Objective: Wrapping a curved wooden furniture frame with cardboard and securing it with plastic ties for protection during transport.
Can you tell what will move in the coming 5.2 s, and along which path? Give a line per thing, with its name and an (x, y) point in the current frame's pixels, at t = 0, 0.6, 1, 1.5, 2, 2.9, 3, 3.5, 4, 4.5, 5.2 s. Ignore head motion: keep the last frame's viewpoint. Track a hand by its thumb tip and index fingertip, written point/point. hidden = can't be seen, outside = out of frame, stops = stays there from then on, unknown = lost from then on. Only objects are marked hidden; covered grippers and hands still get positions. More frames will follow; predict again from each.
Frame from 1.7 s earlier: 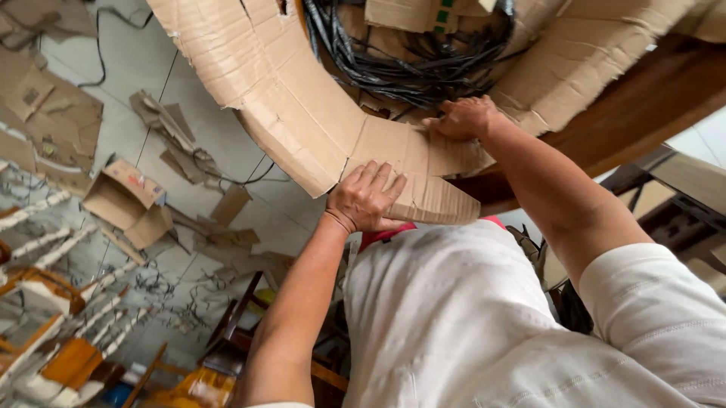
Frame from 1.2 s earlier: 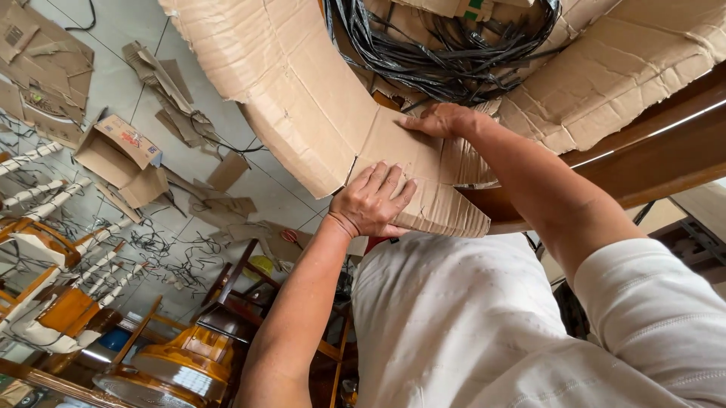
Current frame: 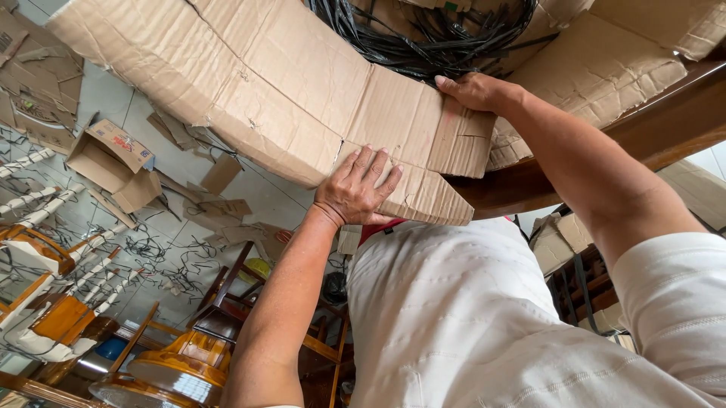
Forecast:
long creased cardboard strip with slits: (297, 100) (301, 97) (303, 95) (303, 97) (306, 103) (318, 104) (322, 103) (342, 106) (340, 122) (350, 134) (304, 125)
wide torn cardboard sheet: (607, 66) (607, 66) (598, 68) (605, 68) (620, 70) (634, 89) (639, 88) (675, 127) (612, 126) (579, 132) (579, 132)
left hand: (403, 227)/(398, 169) (405, 223)/(402, 163) (407, 211)/(407, 162) (405, 212)/(407, 163) (404, 226)/(407, 168) (401, 226)/(406, 167) (399, 226)/(406, 168) (403, 222)/(407, 183) (410, 216)/(400, 178) (411, 206)/(396, 178) (410, 227)/(397, 174)
right hand: (433, 79)/(446, 95) (513, 129)/(486, 88) (504, 131)/(481, 90) (491, 120)/(477, 89) (462, 68)/(486, 63) (487, 109)/(490, 107) (479, 109)/(497, 109) (492, 119)/(511, 117) (444, 116)/(460, 109) (391, 125)/(409, 127) (336, 93)/(326, 80)

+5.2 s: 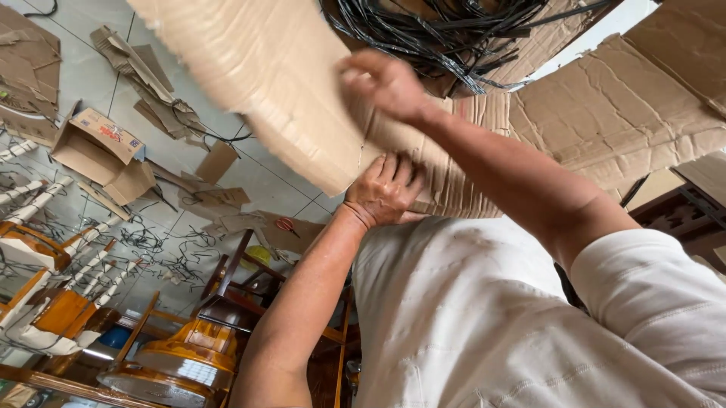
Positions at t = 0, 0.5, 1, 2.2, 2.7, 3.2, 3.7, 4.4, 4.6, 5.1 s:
long creased cardboard strip with slits: (323, 113) (352, 115) (354, 110) (343, 131) (349, 117) stops
black plastic tie: hidden hidden hidden (446, 127) (424, 170) (427, 208) (439, 211) (435, 212) (430, 214) (429, 210)
left hand: (434, 217)/(422, 163) (432, 215)/(420, 161) (437, 218)/(423, 162) (423, 211)/(427, 165) (416, 197)/(434, 171) (420, 202)/(427, 183) (422, 201)/(427, 178) (418, 199)/(430, 176) stops
right hand: (356, 78)/(344, 63) (449, 54)/(450, 55) (450, 53)/(451, 52) (461, 185)/(460, 161) (431, 230)/(435, 203) (443, 245)/(441, 234) (456, 264)/(454, 259) (425, 277)/(428, 267) (413, 273)/(414, 273) (409, 270)/(411, 275)

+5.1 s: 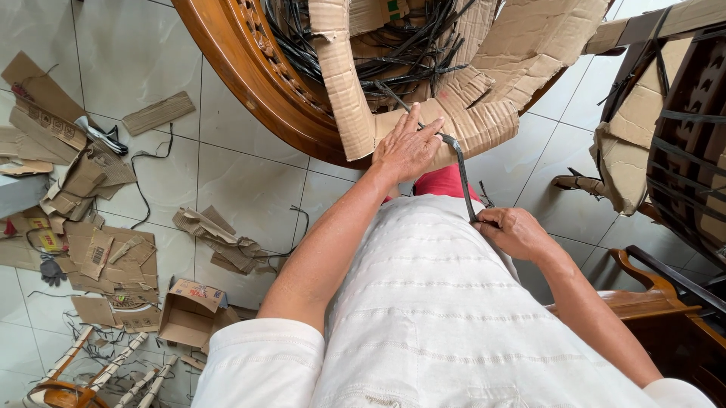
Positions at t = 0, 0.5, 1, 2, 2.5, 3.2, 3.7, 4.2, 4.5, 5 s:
black plastic tie: (461, 162) (462, 161) (467, 160) (463, 153) (543, 170) (480, 145) (438, 128) (452, 127) (443, 79) (449, 131)
left hand: (434, 141)/(443, 123) (435, 138)/(445, 123) (436, 137)/(443, 123) (437, 137)/(441, 121) (431, 136)/(437, 116) (440, 140)/(429, 104) (441, 140)/(451, 97) (427, 141)/(435, 89) (433, 133)/(424, 92) (454, 128)/(446, 115)
right hand: (477, 225)/(484, 233) (473, 224)/(477, 230) (475, 219)/(477, 196) (499, 158)/(489, 151) (705, 171)/(697, 176) (601, 201)/(617, 191) (438, 140)/(458, 106) (454, 161)/(460, 141) (441, 98)/(451, 61) (465, 156)/(456, 147)

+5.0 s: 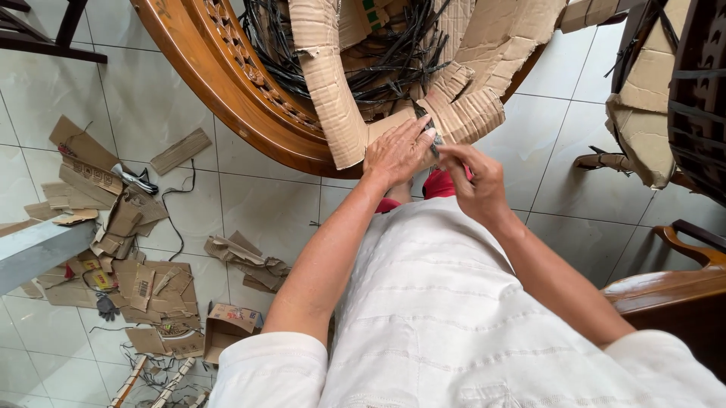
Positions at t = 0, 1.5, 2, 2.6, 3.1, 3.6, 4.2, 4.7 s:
long creased cardboard strip with slits: (338, 116) (342, 92) (376, 79) (405, 98) (400, 106) (377, 115) (361, 101) (350, 102)
black plastic tie: (431, 134) (420, 131) (399, 167) (409, 154) (443, 155) (444, 153) (452, 172) (446, 166)
left hand: (435, 130)/(430, 117) (445, 126)/(423, 103) (446, 130)/(430, 111) (435, 132)/(437, 110) (437, 152)/(455, 127) (437, 159)/(454, 138) (426, 160)/(443, 156) (425, 163)/(425, 158)
right hand: (448, 156)/(437, 148) (429, 86)/(394, 94) (407, 119)/(401, 112) (426, 145)/(430, 137) (456, 176)/(458, 160) (452, 183)/(451, 150) (473, 213)/(459, 203) (460, 198)/(457, 176)

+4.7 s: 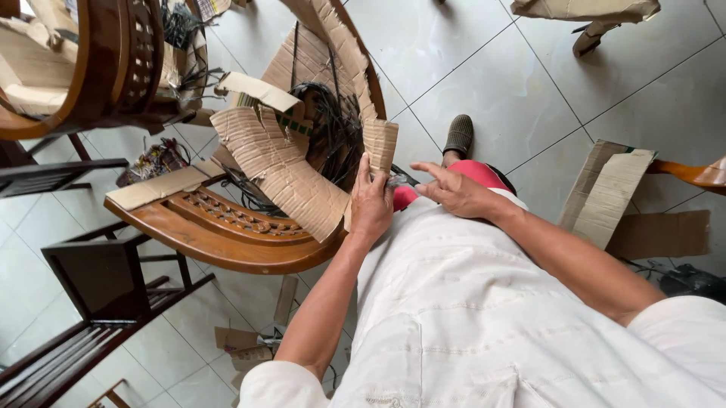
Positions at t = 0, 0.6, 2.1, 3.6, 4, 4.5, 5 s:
long creased cardboard strip with slits: (306, 193) (300, 202) (301, 205) (300, 209) (299, 211) (295, 217) (289, 209)
black plastic tie: (402, 175) (410, 179) (390, 173) (398, 188) (390, 176) (382, 173) (383, 176)
left hand: (390, 184)/(388, 180) (398, 184)/(394, 179) (396, 177)/(401, 168) (397, 184)/(397, 181) (390, 194)/(391, 174) (394, 186)/(387, 183) (359, 169)/(366, 184)
right hand: (424, 188)/(412, 174) (438, 173)/(444, 195) (412, 178)/(414, 186) (402, 192)/(401, 190) (402, 174)/(399, 179) (393, 174)/(392, 184) (404, 176)/(403, 179)

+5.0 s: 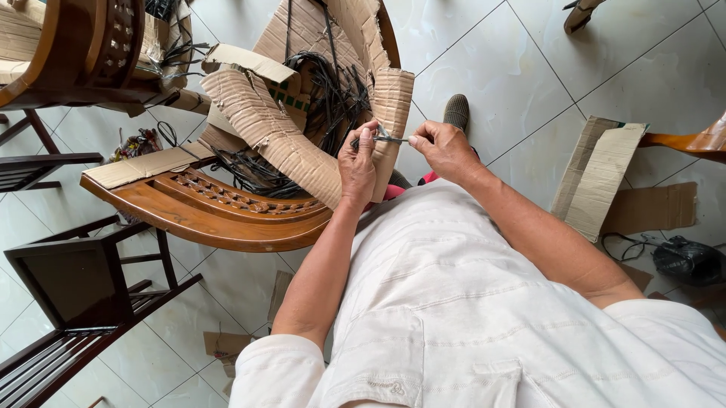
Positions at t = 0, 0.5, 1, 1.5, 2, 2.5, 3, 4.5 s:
black plastic tie: (391, 138) (396, 137) (409, 139) (404, 136) (400, 136) (409, 138) (395, 130) (377, 128)
left hand: (367, 129)/(374, 146) (371, 126)/(377, 130) (388, 117)/(388, 131) (379, 131)/(378, 126) (374, 148)/(369, 150) (380, 122)/(386, 134) (401, 142)/(397, 129) (382, 123)/(384, 123)
right hand: (413, 138)/(412, 143) (428, 137)/(428, 145) (450, 138)/(451, 147) (454, 129)/(455, 143) (460, 128)/(460, 141) (467, 137)/(466, 151) (398, 123)/(405, 137) (395, 131)/(390, 131)

